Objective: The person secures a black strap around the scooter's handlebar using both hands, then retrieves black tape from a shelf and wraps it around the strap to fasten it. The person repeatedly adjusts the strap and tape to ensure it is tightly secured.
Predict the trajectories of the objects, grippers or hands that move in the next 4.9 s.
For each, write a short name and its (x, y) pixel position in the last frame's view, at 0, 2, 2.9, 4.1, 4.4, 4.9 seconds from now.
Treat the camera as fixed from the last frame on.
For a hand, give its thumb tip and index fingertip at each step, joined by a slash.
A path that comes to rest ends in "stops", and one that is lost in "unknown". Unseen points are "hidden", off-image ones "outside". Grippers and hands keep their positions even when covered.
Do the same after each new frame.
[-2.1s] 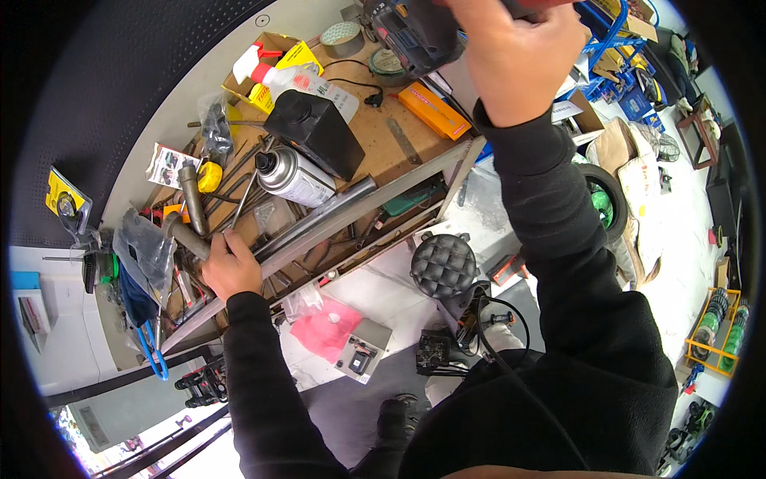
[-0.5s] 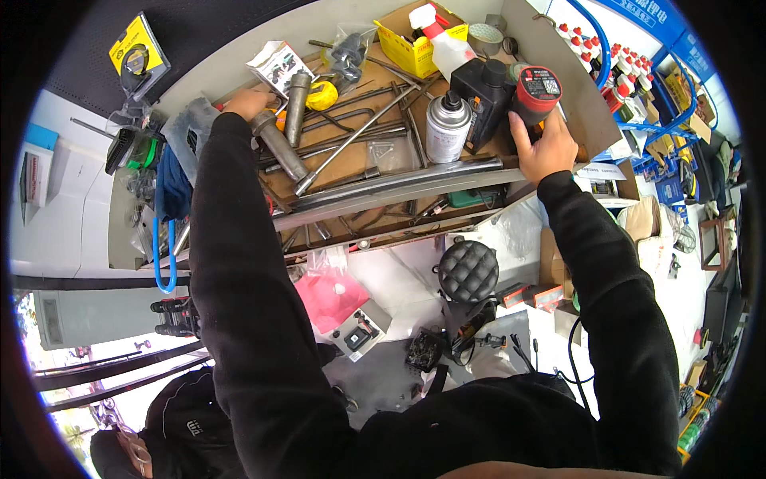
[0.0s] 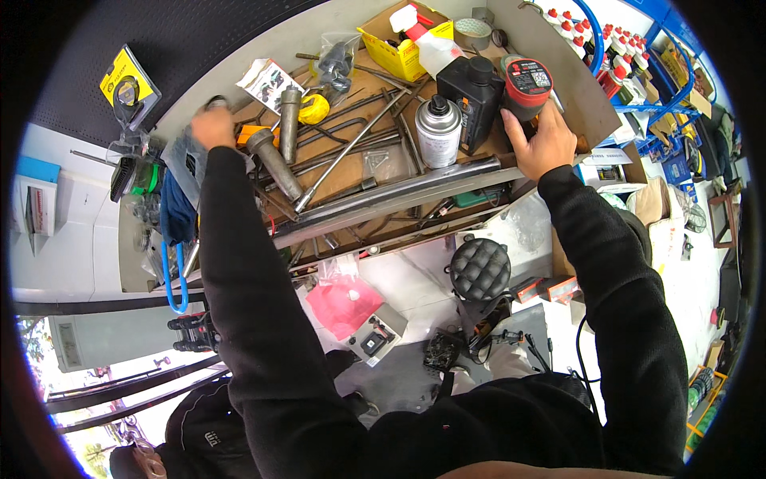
roll of black tape: (217, 105) outside outside outside outside outside
left hand: (223, 105)/(217, 107) outside outside outside outside outside
right hand: (504, 114)/(528, 104) (448, 387)/(444, 373) outside outside outside outside

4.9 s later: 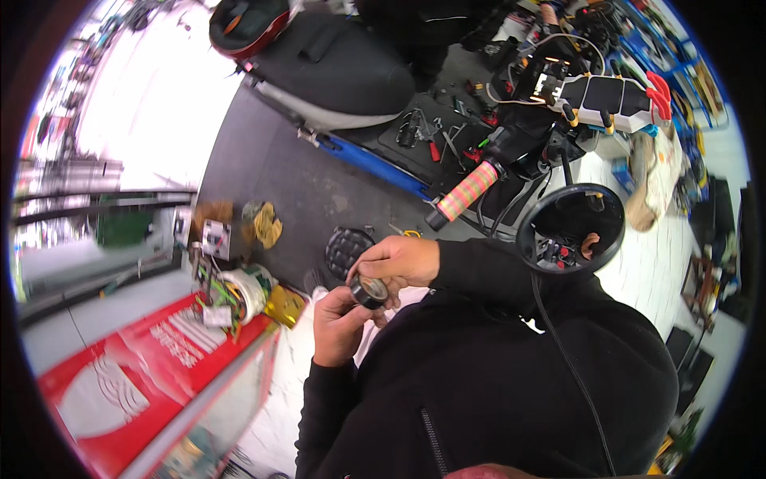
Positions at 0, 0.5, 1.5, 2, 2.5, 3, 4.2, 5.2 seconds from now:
roll of black tape: (369, 291) (355, 209) (434, 223) (451, 226) (431, 225) (433, 244) hidden hidden
round black quilted stool: (349, 251) (349, 251) (371, 256) (376, 251) (381, 246) (381, 246) hidden hidden
left hand: (367, 308)/(369, 299) (338, 213)/(341, 211) (352, 252)/(355, 249) (360, 244)/(364, 239) (390, 204)/(393, 193) (393, 205)/(397, 200) (496, 184)/(498, 183) (483, 182)/(488, 184)
right hand: (360, 263)/(347, 284) (371, 196)/(350, 200) (413, 229)/(414, 237) (455, 219)/(456, 222) (433, 216)/(433, 221) (434, 234)/(436, 239) (453, 214)/(448, 222) (480, 194)/(497, 197)

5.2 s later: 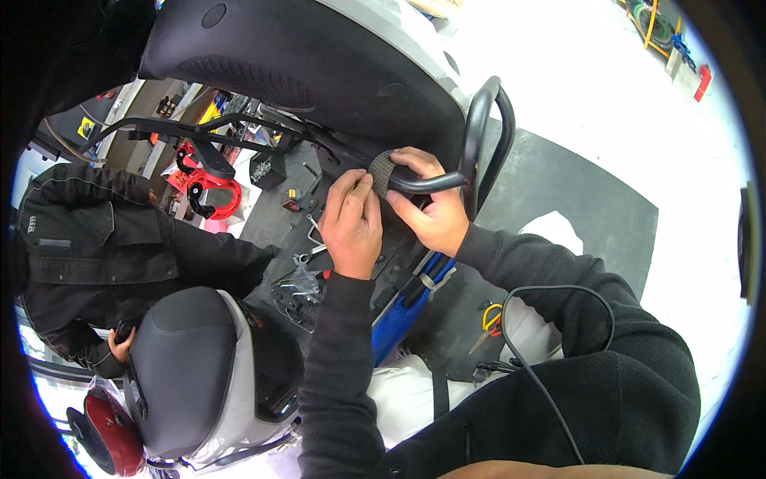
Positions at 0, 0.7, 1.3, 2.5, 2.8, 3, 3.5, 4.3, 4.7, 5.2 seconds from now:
roll of black tape: hidden hidden hidden hidden hidden hidden hidden (414, 260) (414, 298) (406, 301)
black textured rubber strap: (381, 171) (400, 185) (391, 182) (379, 171) (377, 168) (383, 170) (389, 173) (377, 175) hidden hidden
left hand: (369, 189)/(368, 177) (391, 196)/(393, 165) (385, 195)/(393, 166) (382, 186)/(393, 159) (380, 177)/(387, 155) (382, 178)/(382, 165) (387, 176)/(393, 161) (409, 283)/(388, 264) (415, 314)/(402, 294) (414, 326)/(394, 302)
right hand: (394, 197)/(397, 156) (405, 207)/(403, 174) (394, 201)/(400, 169) (395, 211)/(397, 166) (393, 207)/(391, 195) (389, 209)/(387, 192) (386, 215)/(385, 208) (410, 211)/(385, 216) (415, 276)/(385, 266) (420, 299)/(395, 278)

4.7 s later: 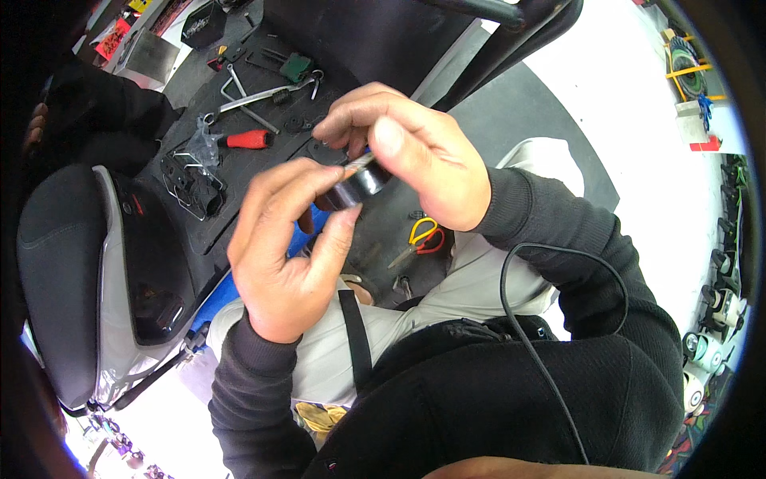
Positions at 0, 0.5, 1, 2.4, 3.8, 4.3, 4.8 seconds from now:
roll of black tape: (356, 184) (341, 187) (308, 169) (297, 179) (299, 181) (299, 181) (297, 174)
left hand: (349, 213)/(335, 174) (347, 235)/(318, 185) (339, 208)/(317, 191) (331, 216)/(310, 205) (331, 219)/(314, 205) (332, 219)/(314, 206) (326, 209)/(309, 199)
right hand: (377, 139)/(317, 118) (367, 189)/(329, 143) (351, 191)/(326, 165) (344, 197)/(341, 172) (344, 201)/(337, 179) (340, 202)/(340, 174) (340, 188)/(337, 160)

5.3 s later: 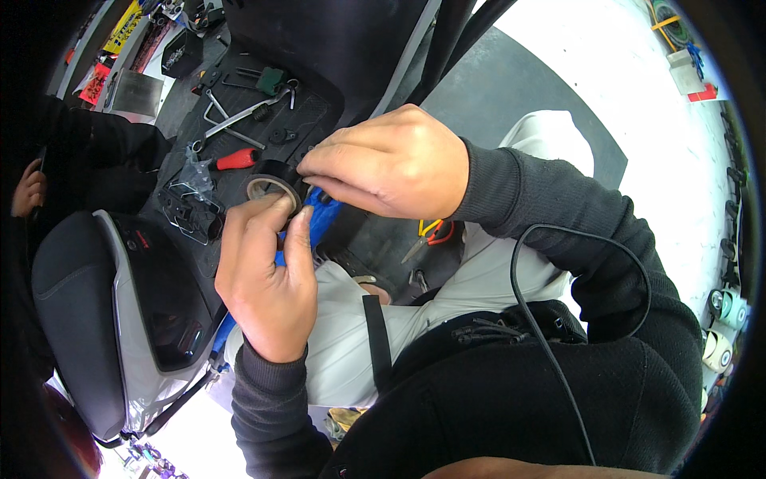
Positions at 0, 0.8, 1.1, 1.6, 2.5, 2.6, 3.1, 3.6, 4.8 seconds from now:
roll of black tape: (275, 188) (278, 181) (282, 178) (296, 176) (295, 177) (296, 175) (285, 192) (283, 193) (278, 182)
left hand: (297, 218)/(287, 206) (299, 209)/(290, 195) (304, 204)/(294, 190) (314, 206)/(311, 189) (321, 205)/(310, 191) (324, 203)/(307, 191) (323, 224)/(303, 211) (321, 223)/(305, 208) (303, 211)/(291, 194)
right hand: (330, 184)/(311, 165) (332, 181)/(325, 158) (331, 180)/(328, 161) (337, 178)/(341, 163) (336, 176)/(329, 160) (333, 180)/(323, 160) (335, 207)/(318, 191) (335, 209)/(321, 188) (333, 192)/(324, 166)

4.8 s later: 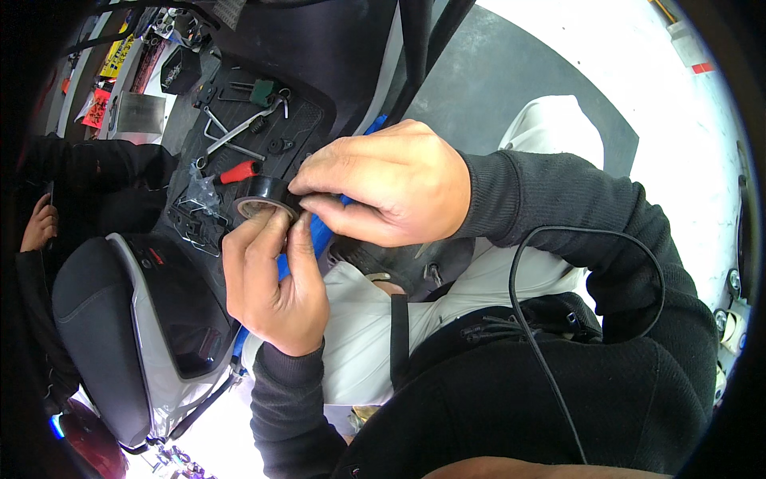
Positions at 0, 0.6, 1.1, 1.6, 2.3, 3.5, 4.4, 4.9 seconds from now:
roll of black tape: (267, 201) (290, 191) (270, 188) (286, 186) (299, 184) (287, 184) (289, 161) (290, 152)
left hand: (297, 224)/(282, 210) (310, 214)/(304, 197) (299, 209)/(284, 201) (311, 212)/(303, 194) (321, 210)/(304, 200) (313, 214)/(296, 201) (300, 172)/(291, 163) (303, 164)/(291, 148)
right hand: (320, 205)/(306, 182) (338, 189)/(336, 174) (336, 183)/(330, 165) (332, 185)/(336, 169) (344, 186)/(339, 169) (324, 194)/(298, 165) (330, 138)/(328, 115) (349, 176)/(350, 164)

